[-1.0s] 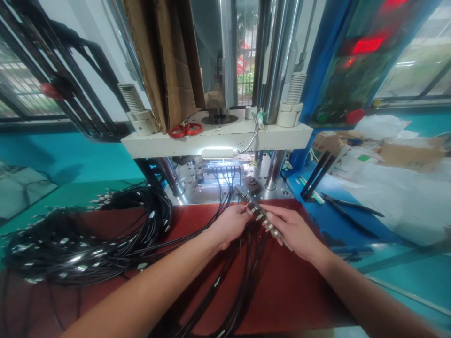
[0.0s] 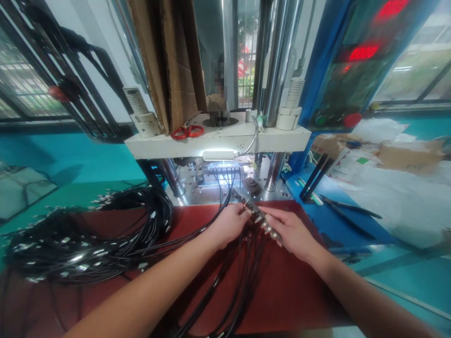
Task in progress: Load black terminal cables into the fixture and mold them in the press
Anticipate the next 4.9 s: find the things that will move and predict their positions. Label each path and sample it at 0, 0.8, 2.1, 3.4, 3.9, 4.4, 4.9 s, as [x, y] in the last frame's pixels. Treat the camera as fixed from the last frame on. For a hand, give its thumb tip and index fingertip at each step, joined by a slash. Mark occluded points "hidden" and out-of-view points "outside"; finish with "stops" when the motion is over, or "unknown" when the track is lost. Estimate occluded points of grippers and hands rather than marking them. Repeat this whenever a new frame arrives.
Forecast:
left hand: [256, 210]/[255, 219] [249, 206]/[245, 215] [244, 208]/[244, 212] [252, 220]/[259, 226] [244, 217]/[247, 220] [242, 220]/[234, 218] [247, 240]/[250, 236]

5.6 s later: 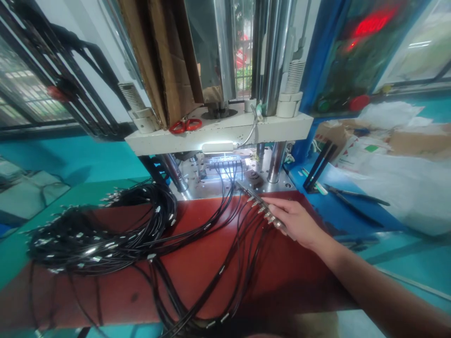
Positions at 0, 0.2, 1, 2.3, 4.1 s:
bunch of black terminal cables: [236, 268] [238, 267] [234, 258] [237, 260] [231, 262]
bunch of black terminal cables: [208, 225] [208, 225] [208, 225] [208, 225] [219, 211]
single black terminal cable: hidden [202, 240] [226, 235] [227, 236] hidden
right hand: [268, 206]/[259, 197] [268, 206]/[259, 198] [267, 204]/[257, 198] [269, 206]/[257, 199] [274, 218]/[273, 226]

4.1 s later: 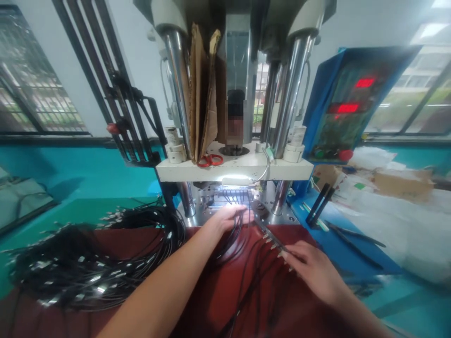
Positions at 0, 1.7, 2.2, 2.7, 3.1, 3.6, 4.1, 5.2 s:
metal fixture bar: [276, 244] [286, 256] [286, 256] [286, 256] [295, 266] [294, 264] [290, 260] [239, 198]
bunch of black terminal cables: [255, 296] [263, 290] [263, 290] [263, 290] [263, 290] [263, 290] [263, 290] [241, 255]
bunch of black terminal cables: [229, 239] [220, 252] hidden hidden hidden hidden hidden hidden
white plastic runner strip: hidden hidden [290, 229] [297, 242] [293, 238] [321, 254] hidden hidden
left hand: [247, 204]/[251, 207] [226, 266]/[230, 269] unknown

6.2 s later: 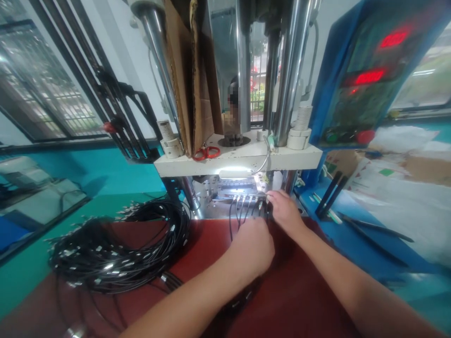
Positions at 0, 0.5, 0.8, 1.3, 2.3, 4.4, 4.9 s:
bunch of black terminal cables: [247, 253] [255, 266] [257, 267] [257, 267] [257, 265] [231, 228] [233, 227]
left hand: [269, 236]/[272, 243] [258, 202]/[259, 211] [258, 206]/[255, 211] [256, 206]/[252, 209] [257, 205]/[254, 209] [209, 237]/[213, 239] [215, 204]/[223, 196]

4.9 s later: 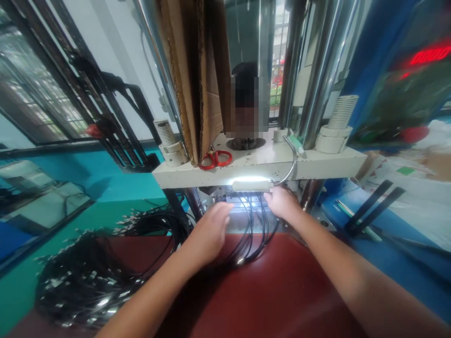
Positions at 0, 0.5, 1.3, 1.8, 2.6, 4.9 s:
left hand: [227, 219]/[236, 208] [231, 200]/[239, 196] [235, 198]/[240, 192] [236, 200]/[242, 191] [238, 199]/[245, 192] [252, 192]/[258, 189]
right hand: [266, 192]/[266, 191] [267, 199]/[263, 196] [255, 207]/[252, 208] [248, 207]/[245, 208] [248, 205]/[246, 206] [269, 196]/[269, 192]

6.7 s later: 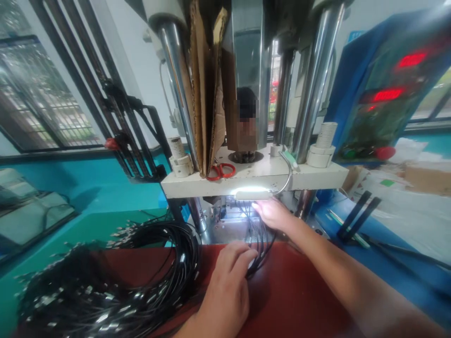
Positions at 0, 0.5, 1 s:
left hand: [239, 275]/[261, 257] [230, 271]/[249, 251] [229, 270]/[248, 249]
right hand: [254, 205]/[257, 207] [248, 209]/[246, 201] [244, 205]/[243, 204]

